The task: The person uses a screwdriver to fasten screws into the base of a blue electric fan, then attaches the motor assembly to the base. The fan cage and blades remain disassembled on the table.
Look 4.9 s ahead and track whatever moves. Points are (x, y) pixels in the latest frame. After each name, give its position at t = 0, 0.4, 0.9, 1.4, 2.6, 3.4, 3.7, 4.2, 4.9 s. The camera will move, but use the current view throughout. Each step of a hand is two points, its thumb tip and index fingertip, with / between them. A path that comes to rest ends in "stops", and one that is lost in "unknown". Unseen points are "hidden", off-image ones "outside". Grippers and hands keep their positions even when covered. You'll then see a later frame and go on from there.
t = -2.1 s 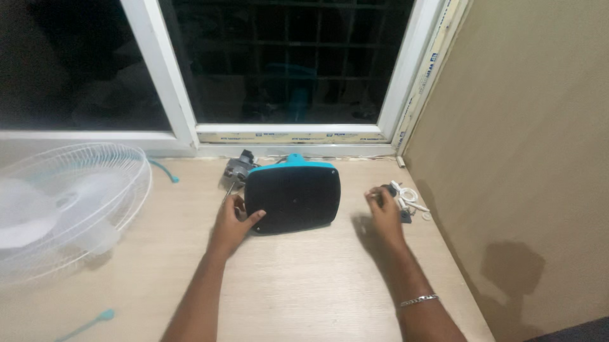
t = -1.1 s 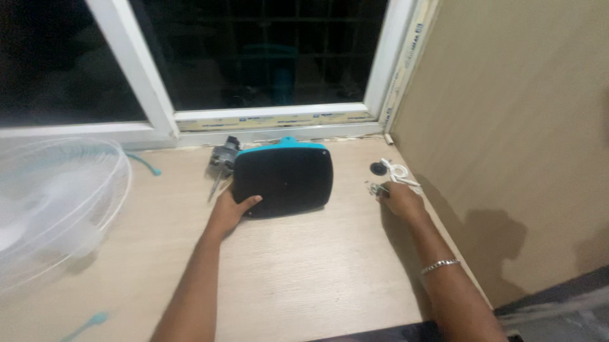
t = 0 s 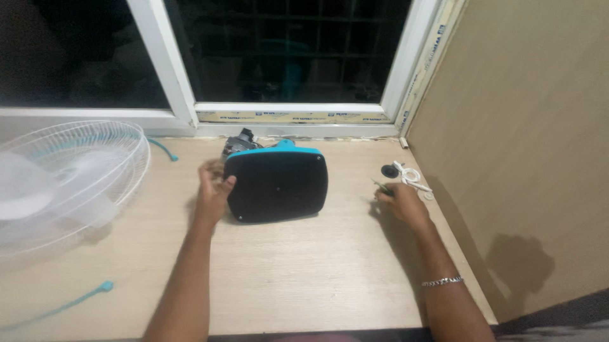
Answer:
blue fan base with black bottom plate: (276, 184) (281, 182) (291, 183) (281, 189) (292, 196) stops
green-handled screwdriver: (384, 189) (363, 179) (364, 168) (348, 157) (351, 155) (345, 150) (354, 149) (341, 142) (355, 155)
left hand: (237, 175)/(216, 158) (310, 177)/(299, 148) (299, 153)/(277, 140) (256, 157)/(242, 157) (319, 159)/(317, 144) (320, 161)/(317, 146) (323, 162)/(318, 145) (320, 158)/(318, 155) (319, 158)/(318, 153)
right hand: (376, 196)/(378, 193) (346, 186)/(346, 184) (344, 170)/(345, 167) (328, 158)/(324, 154) (334, 158)/(331, 156) (332, 154)/(330, 157) (335, 156)/(339, 154) (343, 153)/(348, 138) (348, 161)/(356, 151)

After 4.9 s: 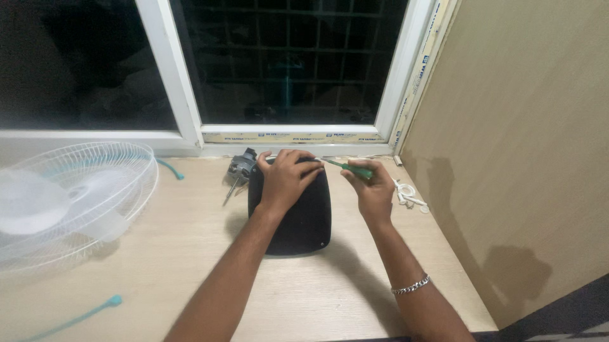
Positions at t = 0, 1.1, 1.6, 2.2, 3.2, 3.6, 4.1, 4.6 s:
green-handled screwdriver: (351, 169) (346, 175) (347, 179) (347, 184) (341, 172) (343, 174) (343, 176) (332, 177)
left hand: (319, 173)/(317, 168) (320, 174)/(315, 170) (319, 177)/(316, 165) (318, 175)/(315, 168) (316, 175)/(305, 159) (317, 179)/(302, 163) (322, 183)/(315, 164) (320, 180)/(318, 168)
right hand: (345, 174)/(353, 165) (339, 177)/(351, 171) (338, 179)/(351, 175) (336, 182)/(347, 178) (344, 180)/(353, 174) (332, 174)/(345, 167) (342, 183)/(344, 165) (335, 184)/(336, 172)

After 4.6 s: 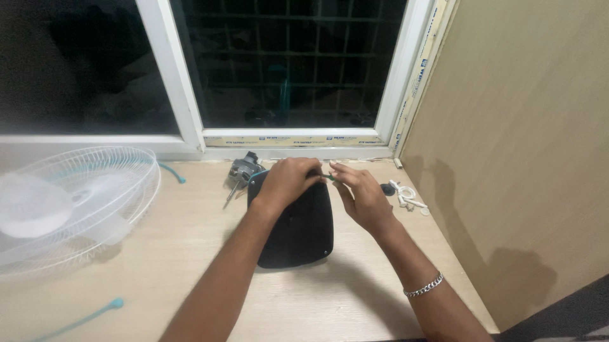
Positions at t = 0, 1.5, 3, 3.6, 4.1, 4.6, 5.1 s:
blue fan base with black bottom plate: (293, 217) (293, 217) (294, 217) (291, 216) (294, 215) (285, 216) (281, 214)
green-handled screwdriver: (332, 178) (330, 177) (332, 178) (335, 174) (317, 191) (348, 179) (342, 185)
left hand: (321, 181)/(318, 169) (319, 179)/(321, 169) (322, 180)/(325, 159) (319, 177)/(319, 171) (324, 182)/(324, 177) (317, 182)/(317, 161) (311, 187)/(306, 165)
right hand: (335, 185)/(336, 173) (331, 189)/(328, 174) (333, 185)/(334, 181) (336, 183)/(339, 172) (320, 194)/(318, 190) (340, 182)/(349, 174) (335, 187)/(345, 177)

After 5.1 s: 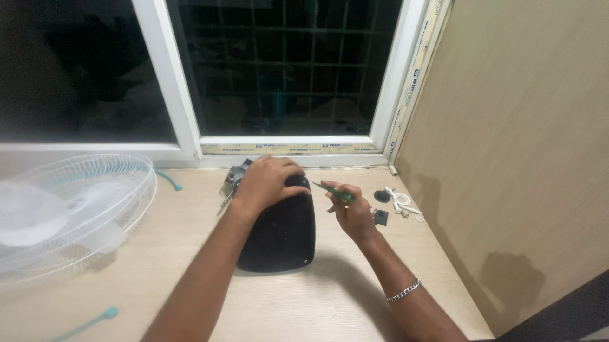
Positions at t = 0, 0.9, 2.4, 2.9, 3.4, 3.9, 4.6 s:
blue fan base with black bottom plate: (276, 221) (285, 223) (286, 224) (287, 223) (285, 221) (276, 215) (291, 207)
green-handled screwdriver: (336, 193) (332, 195) (329, 191) (326, 189) (373, 183) (394, 223) hidden
left hand: (306, 194)/(301, 172) (312, 189)/(306, 175) (312, 186)/(308, 176) (315, 185)/(310, 174) (319, 193)/(313, 177) (272, 172)/(234, 138) (266, 221)/(254, 193)
right hand: (329, 194)/(339, 185) (326, 199)/(331, 187) (321, 191)/(330, 185) (314, 190)/(330, 186) (364, 180)/(366, 175) (392, 226)/(396, 219) (359, 200)/(375, 186)

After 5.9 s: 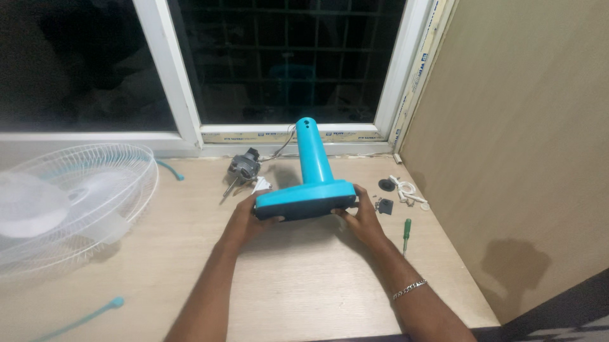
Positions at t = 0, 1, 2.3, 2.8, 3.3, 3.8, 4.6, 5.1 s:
blue fan base with black bottom plate: (306, 190) (307, 205) (281, 218) (248, 223) (245, 228) (214, 220) (166, 211) (166, 211)
grey fan motor assembly: (245, 166) (245, 166) (245, 166) (245, 166) (245, 166) (245, 166) (249, 165) (228, 165)
left hand: (281, 220)/(272, 192) (274, 211)/(284, 209) (218, 198)/(248, 186) (203, 189)/(204, 181) (239, 202)/(230, 181) (222, 233)/(233, 218) (272, 177)/(243, 151) (247, 168)/(220, 152)
right hand: (334, 211)/(351, 185) (339, 197)/(359, 180) (311, 221)/(329, 197) (288, 272)/(283, 232) (297, 197)/(292, 188) (276, 225)/(281, 211) (294, 205)/(297, 200) (298, 205)/(297, 203)

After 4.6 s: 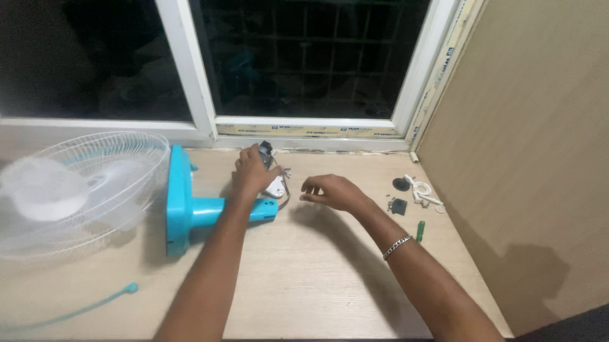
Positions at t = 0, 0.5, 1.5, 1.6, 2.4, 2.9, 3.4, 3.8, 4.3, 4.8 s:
blue fan base with black bottom plate: (200, 206) (200, 206) (200, 206) (200, 206) (194, 172) (199, 173) (211, 161) (222, 169) (227, 180) (225, 172)
grey fan motor assembly: (260, 158) (239, 158) (241, 159) (247, 158) (271, 151) (306, 166) (333, 177) (347, 183) stops
left hand: (283, 170)/(254, 143) (257, 160)/(230, 143) (228, 163)/(243, 148) (232, 156)/(232, 139) (253, 216)/(258, 192) (255, 215)/(262, 191) (257, 209)/(272, 185) (246, 180)/(235, 188) (258, 190)/(252, 192) (255, 182)/(253, 182)
right hand: (304, 199)/(306, 194) (307, 199)/(306, 197) (284, 178)/(285, 177) (283, 174)/(285, 169) (264, 160)/(265, 141) (302, 172)/(305, 153) (326, 185)/(328, 162) (311, 204)/(307, 186) (296, 216)/(300, 214) (294, 215)/(298, 208)

